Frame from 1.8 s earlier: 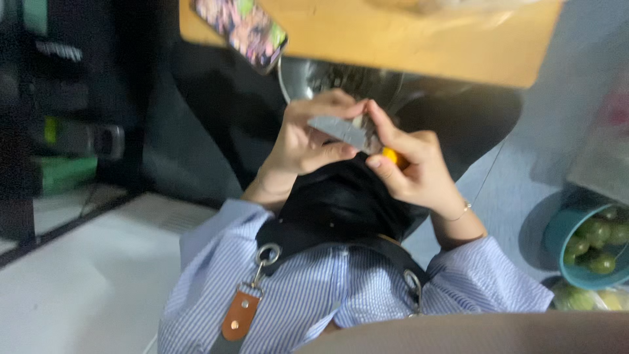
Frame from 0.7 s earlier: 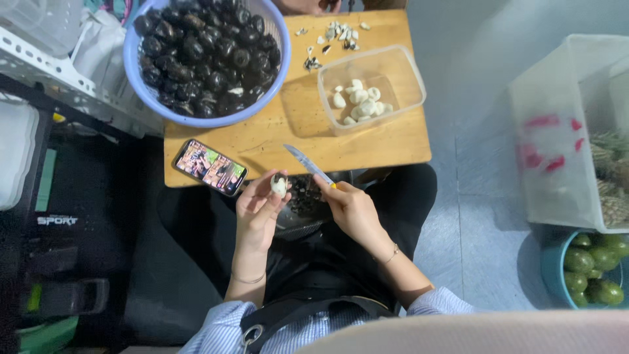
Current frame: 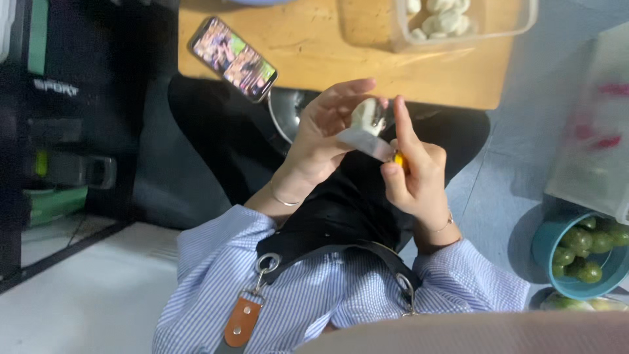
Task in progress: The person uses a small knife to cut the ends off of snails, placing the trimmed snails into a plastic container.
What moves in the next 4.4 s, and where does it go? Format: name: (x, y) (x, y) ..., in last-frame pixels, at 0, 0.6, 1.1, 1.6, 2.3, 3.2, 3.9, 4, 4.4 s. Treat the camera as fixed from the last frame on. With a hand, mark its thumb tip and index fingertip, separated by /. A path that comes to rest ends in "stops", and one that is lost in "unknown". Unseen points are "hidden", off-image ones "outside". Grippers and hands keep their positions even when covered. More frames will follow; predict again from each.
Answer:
small knife with yellow handle: (378, 149) (357, 144) (366, 146) (363, 130) (349, 135) (348, 112) (341, 162) stops
partly peeled white water chestnut (snail): (369, 117) (361, 127) (358, 148) (355, 142) (318, 108) (317, 122) (335, 141) (336, 144) (337, 150)
left hand: (367, 148)/(369, 87) (364, 161)/(366, 111) (360, 170)/(365, 127) (358, 166)/(360, 130) (322, 123)/(315, 98) (313, 134)/(319, 108) (335, 165)/(335, 129) (337, 168)/(338, 132) (336, 166)/(338, 134)
right hand: (390, 168)/(403, 108) (374, 163)/(376, 127) (372, 169)/(370, 129) (369, 158)/(370, 130) (355, 153)/(346, 121) (360, 134)/(357, 104) (352, 175)/(349, 135) (355, 173)/(349, 140) (356, 176)/(349, 145)

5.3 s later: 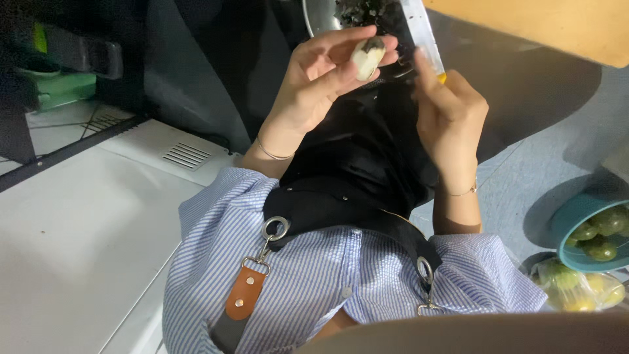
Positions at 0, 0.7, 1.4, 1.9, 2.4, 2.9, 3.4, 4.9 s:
small knife with yellow handle: (426, 44) (383, 103) (381, 101) (388, 110) (392, 98) (430, 44) (428, 60) (406, 113)
partly peeled white water chestnut (snail): (367, 59) (387, 81) (380, 83) (388, 107) (384, 85) (340, 30) (388, 32) (408, 96)
left hand: (358, 71)/(374, 35) (392, 113)/(389, 66) (385, 127)/(378, 75) (395, 134)/(393, 89) (389, 121)/(390, 73) (353, 66)/(347, 6) (384, 64)/(387, 2) (396, 137)/(420, 62)
right hand: (429, 84)/(417, 61) (395, 120)/(403, 78) (393, 128)/(395, 81) (400, 138)/(399, 101) (397, 127)/(399, 83) (425, 100)/(435, 51) (410, 88)/(420, 41) (423, 133)/(427, 81)

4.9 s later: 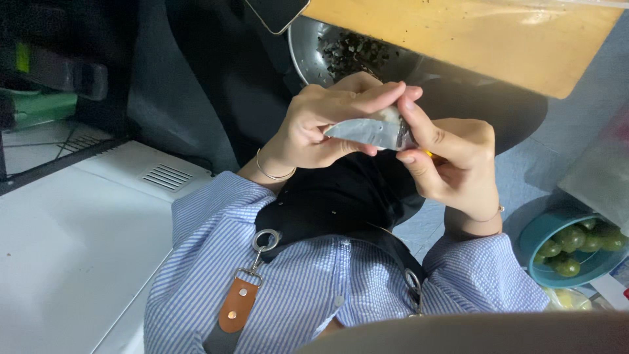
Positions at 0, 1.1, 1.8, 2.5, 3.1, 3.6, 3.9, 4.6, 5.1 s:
small knife with yellow handle: (387, 136) (428, 65) (378, 146) (381, 153) (371, 153) (374, 149) (385, 136) (389, 92) (391, 91)
partly peeled white water chestnut (snail): (389, 120) (369, 101) (382, 115) (378, 124) (377, 130) (375, 131) (376, 144) (349, 102) (343, 99)
left hand: (380, 155)/(398, 92) (368, 131)/(372, 63) (378, 146)/(393, 91) (380, 152)/(386, 107) (368, 157)/(387, 111) (370, 165)/(379, 113) (368, 168)/(384, 116) (347, 125)/(351, 81) (344, 118)/(344, 77)
right hand: (402, 153)/(404, 109) (423, 107)/(442, 62) (384, 160)/(400, 105) (386, 164)/(398, 110) (384, 165)/(389, 122) (380, 171)/(393, 119) (392, 163)/(393, 127) (390, 123)/(396, 97) (394, 112)/(401, 74)

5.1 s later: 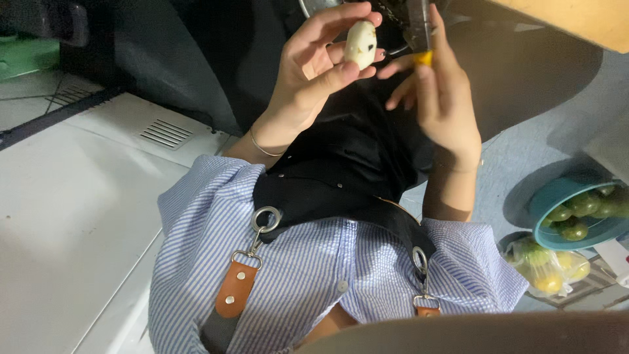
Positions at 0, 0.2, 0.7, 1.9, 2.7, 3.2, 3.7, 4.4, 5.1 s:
small knife with yellow handle: (421, 34) (438, 72) (449, 68) (452, 66) (447, 64) (441, 59) (456, 43) (427, 50) (414, 39)
partly peeled white water chestnut (snail): (361, 45) (350, 40) (358, 50) hidden hidden (368, 19) hidden hidden hidden
left hand: (360, 72)/(363, 15) (348, 60)/(365, 13) (409, 88)/(405, 72) (378, 13)/(367, 33) (386, 40)/(361, 49) (403, 69)/(397, 57) (387, 26)/(376, 27) (385, 31)/(386, 1) (382, 14)/(375, 4)
right hand: (422, 63)/(436, 11) (425, 100)/(429, 82) (408, 133)/(381, 51) (412, 93)/(397, 51) (417, 97)/(408, 45) (407, 105)/(391, 55) (415, 93)/(406, 47) (403, 82)/(413, 37) (393, 69)/(395, 40)

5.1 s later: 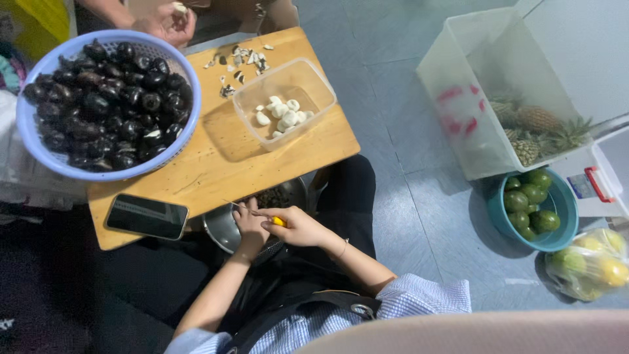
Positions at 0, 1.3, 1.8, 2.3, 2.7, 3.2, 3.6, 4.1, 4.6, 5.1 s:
small knife with yellow handle: (263, 215) (286, 202) (282, 234) (281, 238) (304, 198) (300, 205) (277, 218) (272, 253) (268, 250) (266, 248)
partly peeled white water chestnut (snail): hidden (251, 210) (250, 225) (248, 231) (253, 235) (249, 233) (250, 233) (240, 237) stops
left hand: (268, 220)/(261, 219) (255, 219)/(251, 200) (259, 254)/(252, 212) (258, 258)/(247, 223) (264, 256)/(254, 222) (266, 254)/(248, 220) (265, 256)/(247, 222) (255, 265)/(238, 226) (257, 267)/(244, 228) (260, 265)/(243, 229)
right hand: (265, 233)/(256, 222) (303, 214)/(292, 230) (296, 241)/(286, 222) (294, 243)/(283, 213) (275, 226)/(285, 228) (276, 234)/(276, 215) (287, 229)/(268, 196) (285, 252)/(274, 234) stops

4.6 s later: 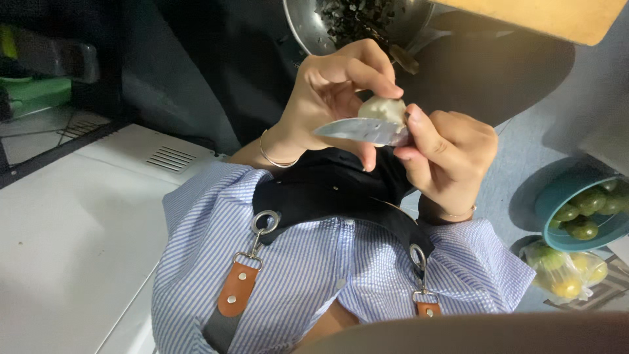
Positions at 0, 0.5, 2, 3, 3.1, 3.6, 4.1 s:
small knife with yellow handle: (383, 133) (381, 126) (495, 89) (382, 120) (390, 108) (409, 120) (377, 131)
partly peeled white water chestnut (snail): (382, 115) (382, 115) (382, 113) (374, 126) (378, 126) (376, 112) (377, 105)
left hand: (373, 173)/(394, 99) (377, 172)/(392, 100) (383, 140)/(397, 98) (383, 147)/(390, 101) (379, 156)/(392, 103) (377, 141)/(389, 100) (382, 137)/(387, 92)
right hand: (408, 152)/(408, 116) (404, 147)/(403, 118) (437, 86)/(444, 49) (401, 141)/(397, 108) (408, 140)/(410, 98) (429, 143)/(432, 78) (394, 144)/(397, 109)

